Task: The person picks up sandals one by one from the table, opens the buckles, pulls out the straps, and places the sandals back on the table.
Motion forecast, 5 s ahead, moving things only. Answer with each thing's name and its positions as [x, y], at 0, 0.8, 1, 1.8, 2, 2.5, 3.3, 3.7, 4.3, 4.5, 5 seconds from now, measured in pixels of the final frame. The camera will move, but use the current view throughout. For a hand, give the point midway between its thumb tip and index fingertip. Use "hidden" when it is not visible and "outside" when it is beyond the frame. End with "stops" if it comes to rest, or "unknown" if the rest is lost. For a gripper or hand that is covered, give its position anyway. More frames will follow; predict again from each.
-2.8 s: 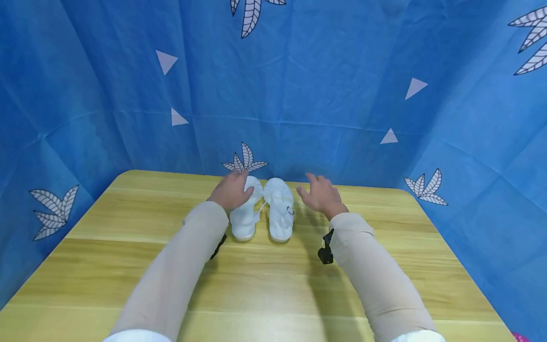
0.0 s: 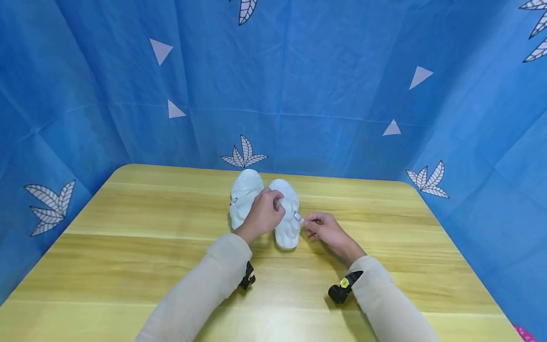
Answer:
white sandal with metal buckle: [286, 215] [291, 236] [293, 242] [295, 257] stops
left hand: [284, 203] [286, 230] [287, 235] [287, 248] [291, 241] [309, 257] [304, 267] stops
right hand: [304, 223] [310, 246] [312, 253] [316, 271] [315, 271] [315, 270] [312, 266] [311, 265] stops

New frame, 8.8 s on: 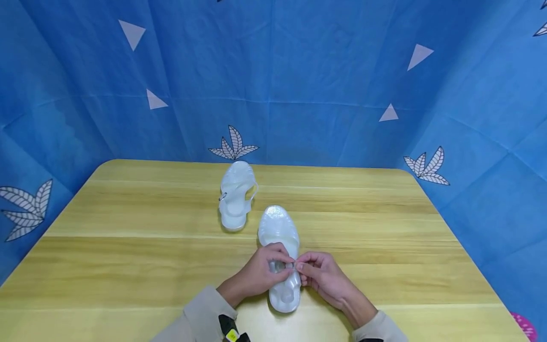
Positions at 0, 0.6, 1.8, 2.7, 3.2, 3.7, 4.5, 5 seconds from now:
left hand: [297, 267] [295, 268] [296, 268] [294, 265] [292, 264] [291, 262] [282, 271] [289, 267]

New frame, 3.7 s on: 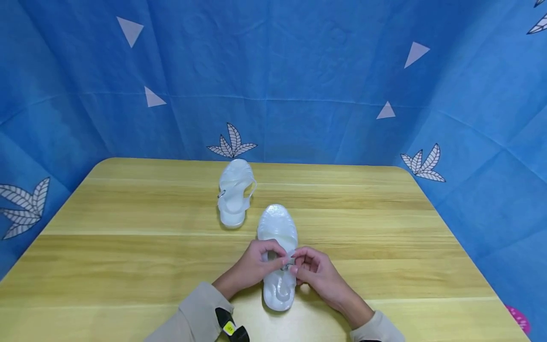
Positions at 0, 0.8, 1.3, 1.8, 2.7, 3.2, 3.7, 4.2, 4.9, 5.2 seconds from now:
left hand: [291, 259] [282, 267] [288, 263] [292, 264] [293, 264] [292, 265] [293, 266] stops

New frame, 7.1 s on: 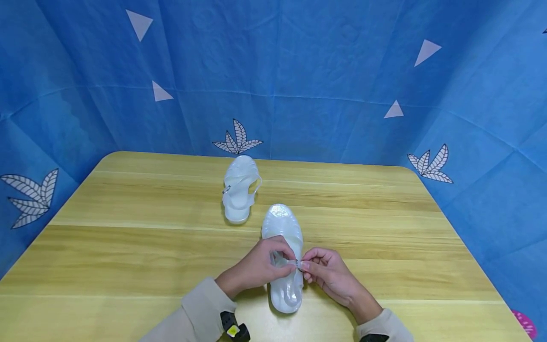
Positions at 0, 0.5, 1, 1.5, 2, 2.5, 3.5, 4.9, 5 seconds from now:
left hand: [298, 264] [298, 264] [300, 265] [298, 265] [297, 263] [295, 261] [298, 259] [280, 263] [280, 260]

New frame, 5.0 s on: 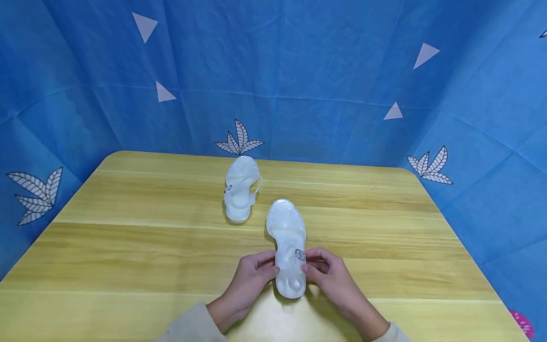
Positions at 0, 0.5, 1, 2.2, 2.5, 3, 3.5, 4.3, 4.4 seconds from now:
white sandal with metal buckle: [289, 248] [293, 234] [296, 218] [307, 193] [306, 190] [306, 189] stops
left hand: [281, 258] [284, 241] [290, 223] [303, 200] [305, 196] [298, 200] [291, 188] [240, 165] [238, 168]
right hand: [302, 260] [307, 246] [311, 228] [316, 199] [316, 196] [316, 197] [322, 185] [282, 174] [279, 175]

